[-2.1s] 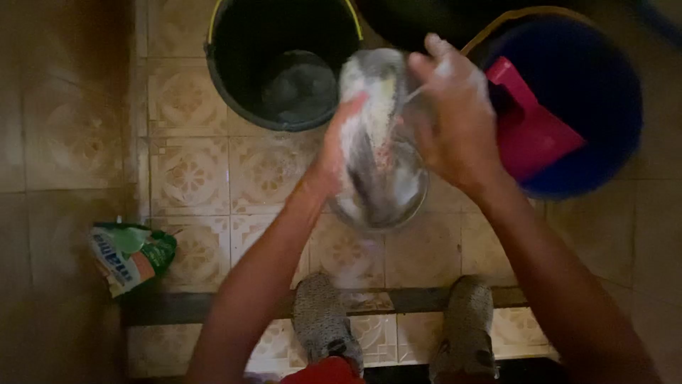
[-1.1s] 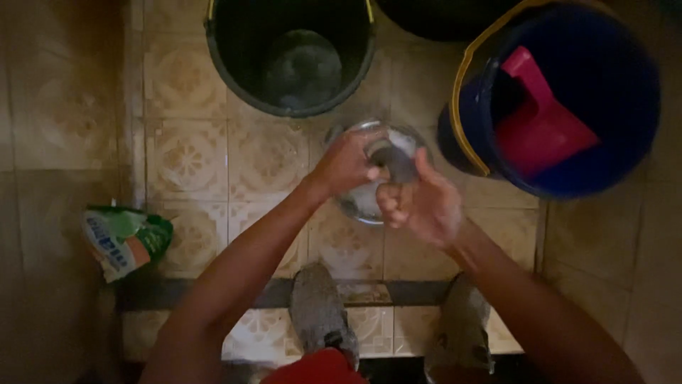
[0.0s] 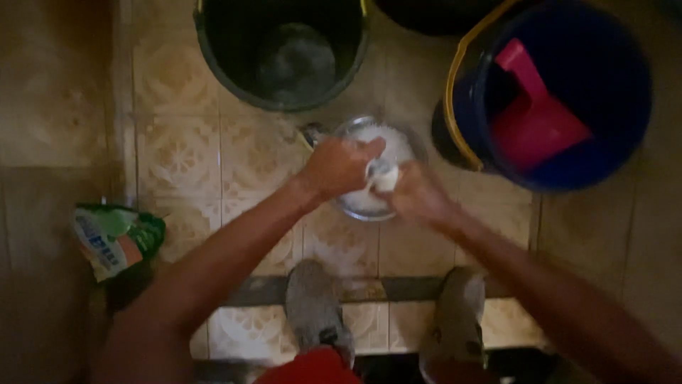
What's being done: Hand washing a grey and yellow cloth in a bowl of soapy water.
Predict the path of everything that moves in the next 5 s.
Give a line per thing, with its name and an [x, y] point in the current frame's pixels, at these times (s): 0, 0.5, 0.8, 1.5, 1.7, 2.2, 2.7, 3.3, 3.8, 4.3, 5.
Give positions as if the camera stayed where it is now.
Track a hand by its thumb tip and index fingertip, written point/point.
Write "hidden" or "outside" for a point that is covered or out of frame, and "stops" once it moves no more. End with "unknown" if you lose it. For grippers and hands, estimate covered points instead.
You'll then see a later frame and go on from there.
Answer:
grey and yellow cloth: [379, 174] [383, 160] [364, 158] [388, 180] [383, 181] [378, 138] [406, 141] [363, 103] [401, 126] [393, 106] [309, 131]
small metal bowl: [371, 170] [371, 170] [371, 170] [371, 170] [371, 170] [371, 170] [371, 170] [371, 170] [371, 170] [371, 170] [378, 153]
left hand: [369, 165]/[374, 150] [388, 153]/[390, 140] [400, 150]/[370, 163] [370, 171]/[386, 140] [388, 174]/[393, 149] [402, 135]/[394, 128] [393, 160]/[395, 120] [390, 107]/[379, 103] [402, 145]/[375, 119] [407, 125]/[397, 109] [339, 135]/[321, 124]
right hand: [377, 193]/[386, 195] [388, 200]/[384, 193] [401, 116]/[375, 97] [380, 197]/[379, 193] [372, 200]/[369, 202] [408, 139]/[395, 110] [416, 147]/[427, 135] [455, 131]/[418, 130] [375, 158]/[381, 147] [377, 154]/[380, 148] [380, 200]/[379, 203]

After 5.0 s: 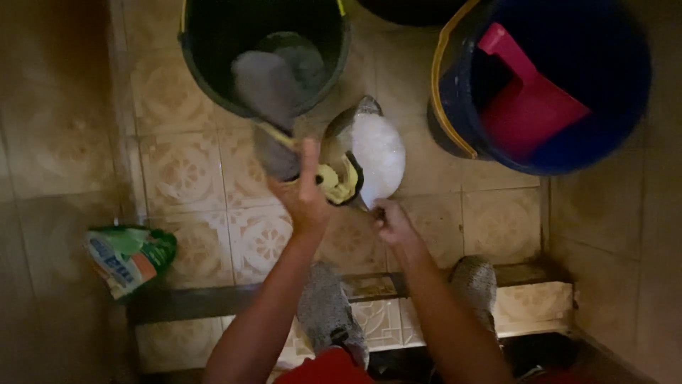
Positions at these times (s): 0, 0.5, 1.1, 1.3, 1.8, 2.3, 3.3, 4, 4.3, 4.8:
grey and yellow cloth: [283, 144] [222, 146] [349, 148] [357, 156] [393, 169] [372, 200] [375, 162] [337, 164] [342, 165] [345, 147]
small metal bowl: [364, 155] [344, 154] [355, 168] [342, 168] stops
pink plastic water dipper: [532, 109] [532, 109] [532, 109] [532, 109] [532, 109] [526, 112] outside outside outside outside
left hand: [313, 146]/[296, 135] [261, 154]/[271, 161] [352, 164]/[349, 136] [359, 169]/[349, 147] [379, 170]/[377, 162] [376, 172]/[386, 141] [403, 128]/[390, 117] [378, 40]/[380, 50] [393, 45]/[393, 46] [351, 40]/[349, 64]
right hand: [378, 199]/[377, 202] [362, 197]/[354, 199] [392, 187]/[398, 169] [401, 180]/[411, 164] [519, 37]/[498, 56] [510, 150]/[544, 89] [467, 173]/[476, 69] [411, 178]/[433, 77] [406, 167]/[442, 66] [388, 86]/[383, 53]

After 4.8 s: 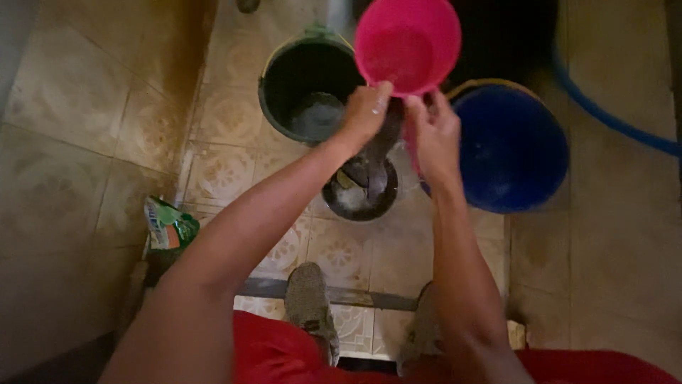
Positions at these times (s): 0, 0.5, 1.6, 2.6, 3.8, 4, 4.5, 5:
grey and yellow cloth: [375, 155] [368, 167] [372, 166] [391, 122] [368, 120] [361, 132] [353, 171] [348, 177]
pink plastic water dipper: [407, 45] [412, 60] [403, 53] [482, 22] [498, 149] stops
left hand: [392, 87]/[387, 104] [387, 98]/[383, 111] [388, 114]/[390, 103] [411, 67]/[412, 67] [334, 70]/[326, 88] [352, 166]/[329, 98] [339, 194]/[341, 174] [343, 202]/[347, 186]
right hand: [411, 98]/[411, 86] [407, 99]/[395, 102] [400, 88]/[396, 84] [480, 53]/[470, 83] [376, 134]/[394, 90] [369, 141]/[362, 108] [361, 160]/[356, 147] [355, 172]/[352, 158]

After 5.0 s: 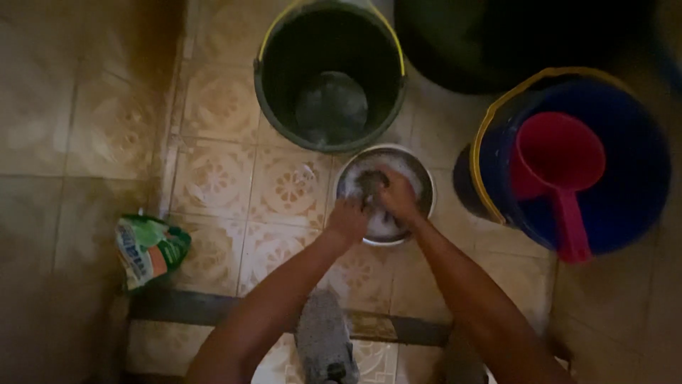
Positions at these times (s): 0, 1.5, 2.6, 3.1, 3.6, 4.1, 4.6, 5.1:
grey and yellow cloth: [371, 190] [401, 198] [384, 237] [413, 203] [428, 207] [401, 222] [416, 219] [425, 190]
left hand: [365, 221]/[369, 201] [427, 210]/[420, 217] [444, 233]/[410, 230] [406, 216]/[409, 201] [429, 213]/[435, 192] [451, 224]/[421, 224] [404, 207]/[425, 182] [435, 178]/[432, 189]
right hand: [379, 184]/[375, 165] [426, 189]/[418, 156] [433, 188]/[417, 174] [422, 231]/[427, 224] [424, 224]/[415, 221] [447, 177]/[440, 163] [402, 246]/[406, 248] [498, 186]/[435, 173]

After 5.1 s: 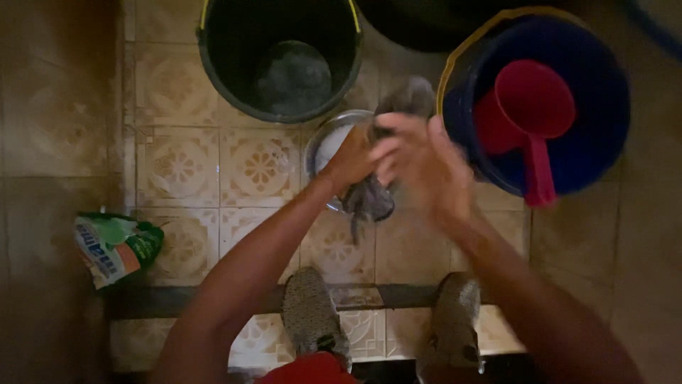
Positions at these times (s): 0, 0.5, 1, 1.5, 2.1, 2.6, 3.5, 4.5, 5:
grey and yellow cloth: [386, 149] [387, 153] [393, 174] [361, 105] [354, 108] [377, 100] [320, 99] [350, 91] [418, 86]
left hand: [393, 136]/[393, 147] [393, 180]/[390, 155] [388, 167]/[388, 145] [383, 116]/[378, 118] [393, 123]/[381, 118] [406, 143]/[369, 94] [357, 84]/[362, 121] [388, 113]/[381, 123] [425, 138]/[414, 114]
right hand: [437, 122]/[383, 122] [425, 132]/[417, 104] [386, 196]/[402, 212] [402, 179]/[432, 111] [369, 170]/[380, 146] [378, 171]/[370, 160] [372, 167]/[388, 133] [360, 162]/[373, 147] [363, 178]/[372, 137]

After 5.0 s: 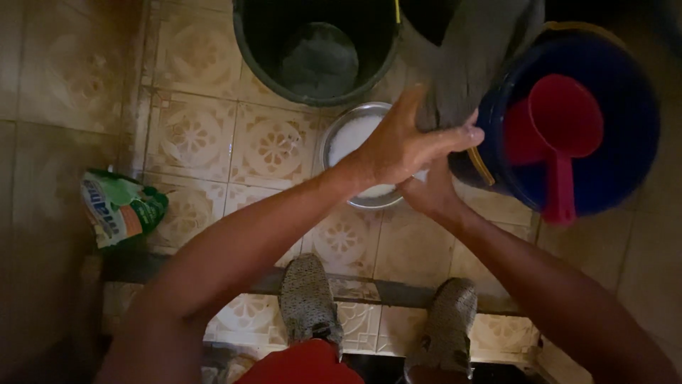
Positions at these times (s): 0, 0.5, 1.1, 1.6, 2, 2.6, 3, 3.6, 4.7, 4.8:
grey and yellow cloth: [464, 80] [415, 94] [434, 122] [447, 172] [415, 171] [409, 179] [384, 138] [399, 160] [482, 155] [488, 152]
pink plastic water dipper: [556, 123] [556, 123] [556, 123] [556, 123] [556, 123] [556, 123] [556, 123] [556, 123] [578, 117] [569, 113]
left hand: [470, 134]/[458, 108] [450, 97]/[444, 70] [441, 146]/[431, 140] [437, 152]/[468, 173] [399, 168]/[413, 141] [409, 149]/[410, 109] [384, 121]/[394, 132] [383, 149]/[394, 129] [453, 156]/[519, 127] [438, 150]/[514, 126]
right hand: [387, 169]/[402, 128] [439, 152]/[430, 107] [475, 102]/[443, 69] [429, 136]/[455, 112] [424, 188]/[432, 177] [397, 175]/[404, 199] [428, 147]/[443, 90] [388, 178]/[393, 176] [570, 147]/[570, 179] [564, 148]/[559, 167]

